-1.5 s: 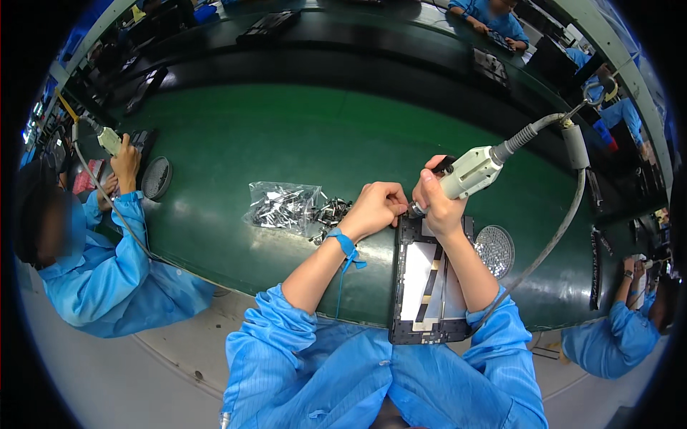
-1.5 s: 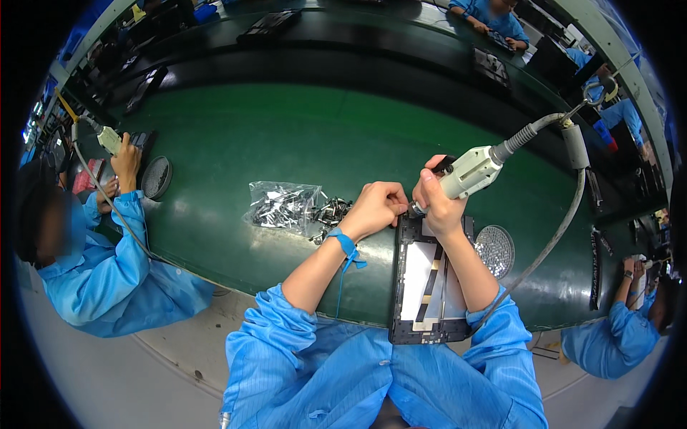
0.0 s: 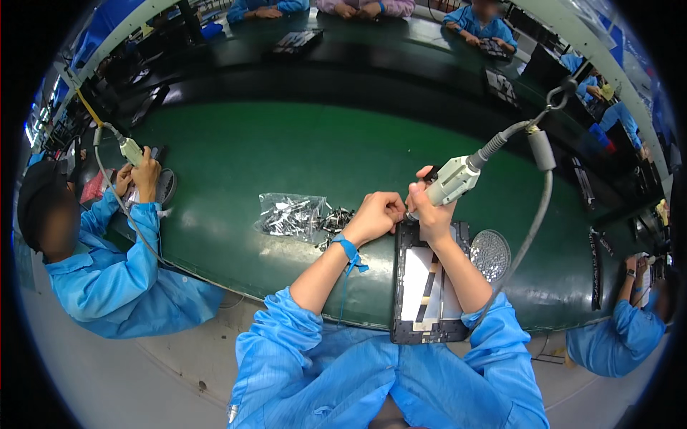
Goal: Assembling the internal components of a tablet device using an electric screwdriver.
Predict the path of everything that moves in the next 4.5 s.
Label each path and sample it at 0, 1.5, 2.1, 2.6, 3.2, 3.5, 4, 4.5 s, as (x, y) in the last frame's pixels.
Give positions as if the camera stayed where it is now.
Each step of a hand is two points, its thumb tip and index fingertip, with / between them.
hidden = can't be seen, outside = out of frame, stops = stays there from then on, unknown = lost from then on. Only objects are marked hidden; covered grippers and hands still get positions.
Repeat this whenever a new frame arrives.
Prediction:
white corded electric screwdriver: (452, 181) (507, 150) (411, 174) (411, 174) (411, 174) (411, 174) (411, 174) (503, 181)
open black tablet with silver battery: (429, 282) (411, 146) (389, 117) stops
open black tablet with silver battery: (583, 182) (583, 182) (583, 182) (574, 178) (557, 162) (549, 157) (492, 156) (464, 152)
left hand: (399, 216)/(398, 216) (410, 194)/(413, 188) (424, 185)/(423, 163) (433, 194)/(429, 165) (434, 189)/(430, 165) (432, 187)/(427, 165) (461, 180)/(453, 166) (451, 169)/(438, 148)
right hand: (410, 187)/(419, 178) (498, 179)/(502, 175) (552, 186)/(559, 189) (569, 192)/(584, 198) (570, 184)/(573, 193) (562, 178)/(557, 183) (490, 172)/(481, 171) (485, 209)/(483, 170)

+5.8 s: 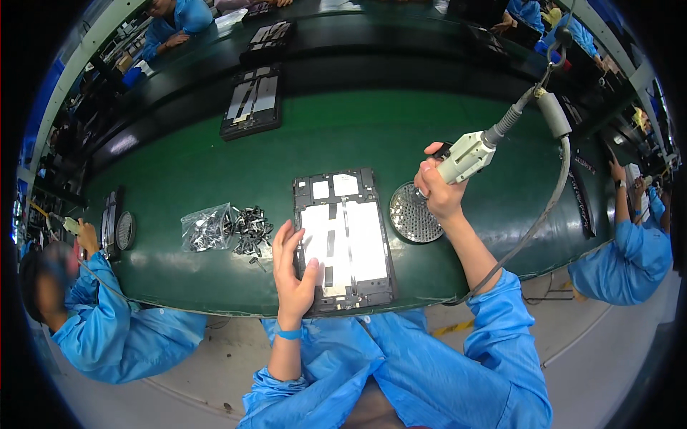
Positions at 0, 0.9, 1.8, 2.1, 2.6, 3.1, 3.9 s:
white corded electric screwdriver: (466, 158) (468, 162) (480, 162) (479, 164) (479, 163) (473, 166) (469, 168)
left hand: (319, 261)/(307, 234) (320, 258)/(315, 239) (406, 198)/(409, 193) (414, 204)/(415, 195) (407, 198)/(409, 195) (404, 190)/(406, 188) (405, 190)/(406, 187)

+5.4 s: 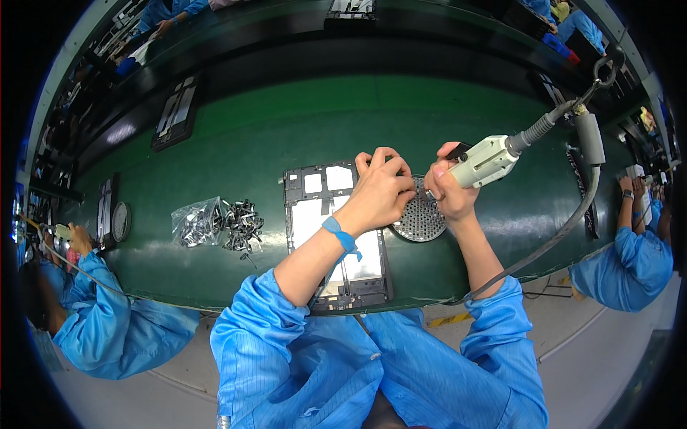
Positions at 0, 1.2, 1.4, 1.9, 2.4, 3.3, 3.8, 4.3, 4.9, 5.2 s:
white corded electric screwdriver: (484, 163) (475, 171) (475, 174) (472, 170) (470, 170) (471, 167) (468, 162) (464, 166) (485, 162) (488, 161)
left hand: (410, 198)/(410, 193) (402, 183)/(403, 175) (402, 186)/(405, 178) (403, 210)/(410, 206) (404, 210)/(416, 205) (387, 178)/(396, 176) (386, 176)/(395, 174) (385, 173)/(393, 170) (392, 185)/(404, 177) (259, 222)/(260, 218)
right hand: (436, 169)/(439, 152) (428, 177)/(433, 161) (427, 185)/(430, 168) (423, 181)/(426, 164) (421, 183)/(425, 162) (422, 179)/(426, 161) (419, 173)/(426, 160) (413, 178)/(423, 158) (437, 169)/(441, 150) (443, 168)/(443, 147)

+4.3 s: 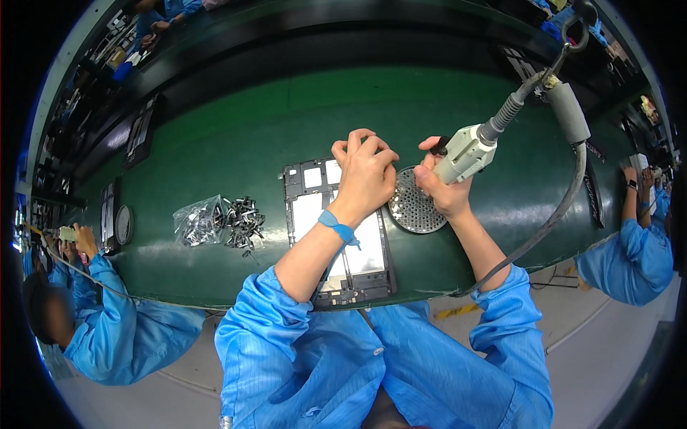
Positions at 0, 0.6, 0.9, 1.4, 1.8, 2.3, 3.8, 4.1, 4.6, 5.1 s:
white corded electric screwdriver: (465, 154) (463, 153) (452, 163) (236, 181) (118, 211) (174, 107) (178, 161) (180, 167) (204, 165) (155, 155)
open black tablet with silver battery: (337, 233) (337, 233) (337, 233) (337, 233) (337, 233) (337, 233) (356, 249) (356, 249) (357, 251) (348, 244)
left hand: (385, 164)/(394, 161) (392, 175)/(404, 167) (260, 217)/(261, 214) (253, 257)/(251, 254) (271, 205)/(271, 205) (290, 166)/(288, 167) (302, 184)/(302, 184) (300, 184)/(301, 186) (301, 187)/(301, 184) (301, 271)/(296, 256)
right hand: (414, 168)/(423, 148) (437, 158)/(441, 139) (443, 156)/(443, 135) (389, 118)/(385, 96) (356, 106)/(353, 87) (364, 106)/(365, 86) (285, 153)/(288, 136) (281, 159)/(283, 144) (287, 165)/(289, 154) (301, 131)/(310, 104)

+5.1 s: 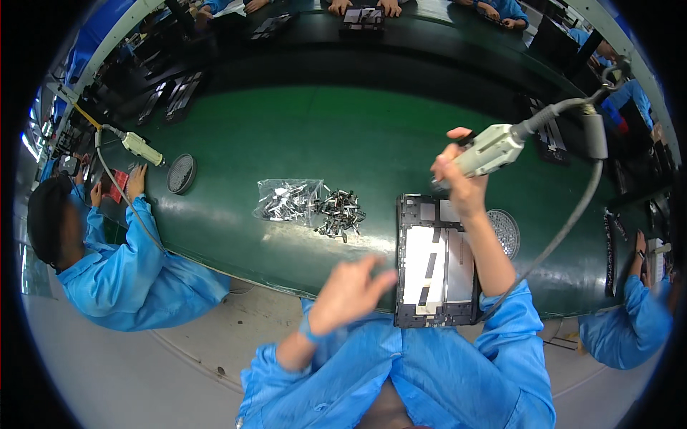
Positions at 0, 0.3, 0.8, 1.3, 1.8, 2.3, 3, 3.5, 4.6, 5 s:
white corded electric screwdriver: (486, 151) (542, 135) (530, 170) (530, 170) (530, 170) (563, 192) (571, 233) (560, 229) (550, 236) (552, 237)
open black tablet with silver battery: (436, 261) (434, 263) (436, 117) (415, 88) stops
open black tablet with silver battery: (547, 132) (547, 132) (547, 132) (526, 118) (492, 132) (463, 148) (421, 251) (426, 253) stops
left hand: (389, 275)/(382, 261) (408, 314)/(393, 294) (400, 140)/(389, 140) (422, 158)/(411, 141) (438, 139)/(428, 127) (437, 143)/(430, 128) (382, 277)/(372, 249) (390, 273)/(379, 245) (387, 278)/(383, 249) (352, 248)/(351, 240)
right hand: (439, 156)/(449, 136) (491, 148)/(497, 125) (559, 159)/(562, 148) (530, 142)/(549, 146) (505, 149)/(502, 156) (516, 193)/(513, 155) (510, 220)/(516, 202) (505, 219)/(509, 208) (496, 228)/(505, 215) (506, 221)/(521, 183)

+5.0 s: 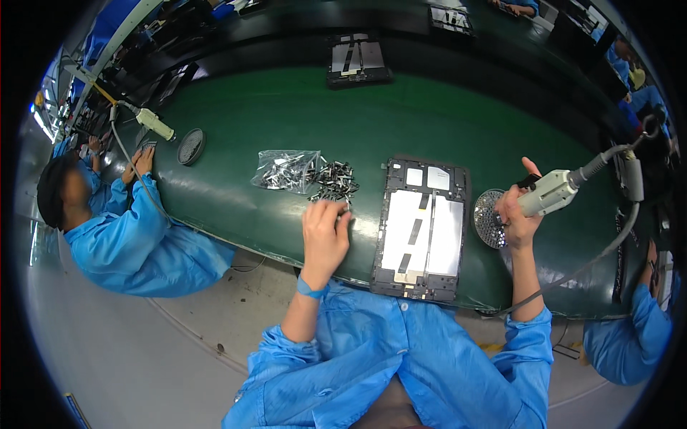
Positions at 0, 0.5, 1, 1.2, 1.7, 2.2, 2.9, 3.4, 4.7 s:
white corded electric screwdriver: (546, 194) (549, 187) (553, 185) (556, 188) (560, 190) (548, 173) (527, 147) (407, 109) (387, 112)
open black tablet with silver battery: (422, 230) (422, 230) (422, 230) (422, 230) (422, 230) (421, 231) (426, 241) (427, 247) (426, 247)
left hand: (347, 217)/(347, 208) (341, 187)/(346, 185) (354, 188)/(355, 185) (358, 194)/(354, 192) (385, 159)/(389, 152) (389, 158)/(391, 154) (390, 173)/(390, 170) stops

